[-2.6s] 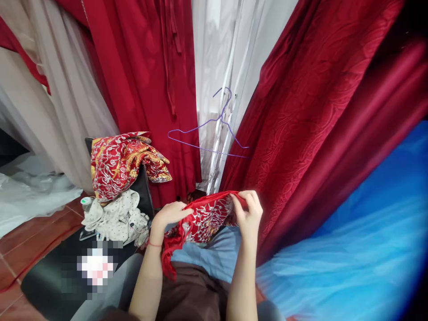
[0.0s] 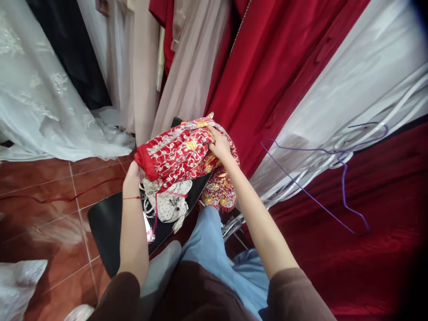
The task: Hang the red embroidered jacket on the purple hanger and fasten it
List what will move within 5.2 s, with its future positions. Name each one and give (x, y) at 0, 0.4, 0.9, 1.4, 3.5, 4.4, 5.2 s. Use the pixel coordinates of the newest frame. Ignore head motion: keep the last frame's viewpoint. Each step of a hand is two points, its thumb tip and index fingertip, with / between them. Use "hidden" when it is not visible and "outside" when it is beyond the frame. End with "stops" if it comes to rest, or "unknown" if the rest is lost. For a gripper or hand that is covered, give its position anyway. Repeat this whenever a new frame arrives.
red embroidered garment with ties: (179, 153) (180, 154) (180, 151) (173, 148) (345, 225) (253, 240) (276, 228)
left hand: (142, 153)/(150, 150) (144, 150)/(152, 148) (149, 149)/(157, 149) (146, 148)/(150, 151) (311, 171)/(315, 167) (250, 198)/(248, 198) (281, 178)/(286, 171)
right hand: (211, 142)/(206, 126) (211, 144)/(209, 127) (212, 142)/(211, 127) (215, 138)/(215, 127) outside (276, 258)/(266, 253) (335, 242)/(329, 241)

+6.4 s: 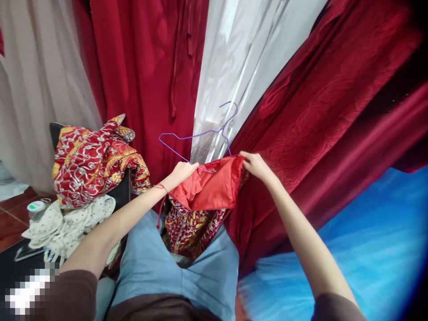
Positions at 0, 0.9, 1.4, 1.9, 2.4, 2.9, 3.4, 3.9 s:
purple wire hanger: (207, 143) (207, 143) (207, 143) (220, 141) (219, 144) (218, 143) (223, 143) (225, 138)
left hand: (196, 167)/(194, 167) (173, 185)/(175, 189) (164, 134)/(159, 134) (169, 127)/(168, 125) (179, 132)/(180, 132) (168, 140)/(176, 145) (183, 147)/(182, 148) (179, 142)/(181, 149)
right hand: (242, 161)/(239, 163) (230, 165)/(230, 161) (223, 164)/(228, 160) (232, 162)/(236, 162) (233, 166)/(239, 160) (228, 179)/(219, 172) (202, 168)/(203, 170) (196, 152)/(196, 152)

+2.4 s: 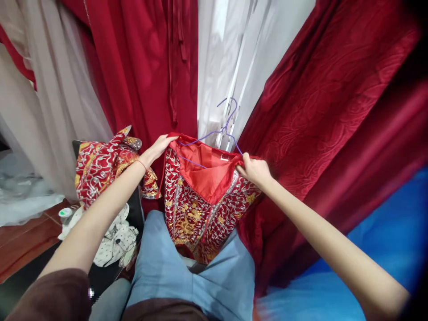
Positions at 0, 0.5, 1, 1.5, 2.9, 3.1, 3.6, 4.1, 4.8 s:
red embroidered garment with ties: (204, 198) (203, 199) (204, 199) (203, 198) (210, 189) (210, 188) (215, 185) (221, 186) (216, 185)
purple wire hanger: (217, 143) (218, 142) (221, 141) (225, 136) (234, 138) stops
left hand: (178, 135)/(180, 136) (168, 145)/(177, 148) (182, 149)/(183, 151) (178, 145)/(182, 152) (185, 152)/(188, 155) stops
right hand: (238, 165)/(245, 158) (234, 178)/(223, 172) (204, 169)/(206, 171) (195, 153)/(197, 153) (187, 126)/(195, 136) (190, 139)/(195, 143) (195, 182)/(197, 187) (186, 180)/(188, 186) (191, 194)/(191, 195)

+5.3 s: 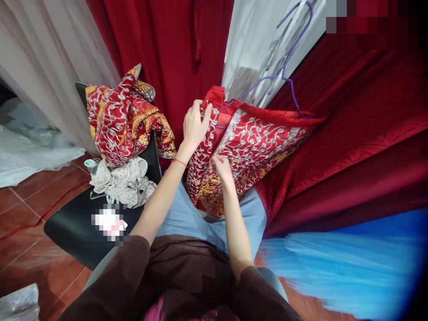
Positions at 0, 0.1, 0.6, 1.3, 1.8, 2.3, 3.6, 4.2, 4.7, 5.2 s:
red embroidered garment with ties: (241, 152) (240, 150) (238, 150) (234, 151) (228, 149) (230, 152) (226, 152) (226, 155) (230, 150) (231, 149)
left hand: (212, 105)/(208, 105) (205, 123)/(197, 115) (204, 166)/(206, 164) (208, 160)/(209, 163) (215, 148)/(211, 150) (211, 143)/(212, 141) (209, 135)/(205, 139) (207, 89)/(202, 101) (219, 67)/(217, 89) (204, 58)/(208, 81)
right hand: (211, 156)/(211, 163) (211, 157)/(208, 162) (206, 161)/(204, 164) (215, 123)/(211, 127) (219, 106)/(213, 112) (212, 122)/(208, 125) (263, 104)/(259, 111) (298, 117)/(299, 120) (304, 101)/(304, 102) unknown

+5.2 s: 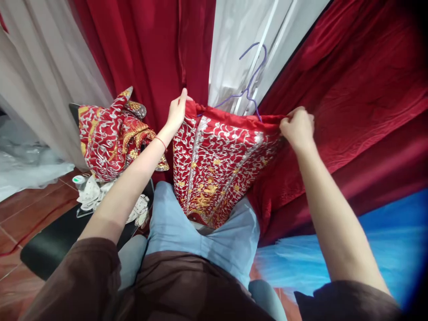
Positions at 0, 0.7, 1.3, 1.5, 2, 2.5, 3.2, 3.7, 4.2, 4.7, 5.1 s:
left hand: (187, 85)/(193, 102) (194, 114)/(196, 110) (204, 145)/(198, 145) (201, 148)/(198, 149) (198, 152)/(199, 149) (197, 144)/(198, 145) (198, 142)/(200, 144) (198, 146)/(201, 148) (203, 145)/(203, 144) (205, 150)/(203, 153) (202, 174)/(205, 176)

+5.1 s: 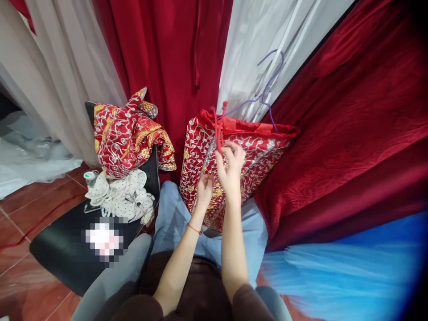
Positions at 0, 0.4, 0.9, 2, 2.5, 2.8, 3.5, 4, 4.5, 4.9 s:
left hand: (212, 175)/(214, 178) (215, 171)/(221, 171) (223, 176)/(221, 176) (219, 178)/(217, 177) (210, 172)/(209, 177) (211, 173)/(211, 174) (214, 175)/(210, 178) (213, 177)/(210, 180) (208, 174)/(206, 167) (209, 173)/(208, 178)
right hand: (218, 152)/(216, 151) (222, 188)/(216, 183) (224, 190)/(218, 184) (214, 189)/(215, 190) (221, 190)/(217, 189) (217, 190)/(211, 187) (232, 184)/(233, 192) (210, 171)/(208, 180) (221, 172)/(218, 168) (219, 161)/(210, 166)

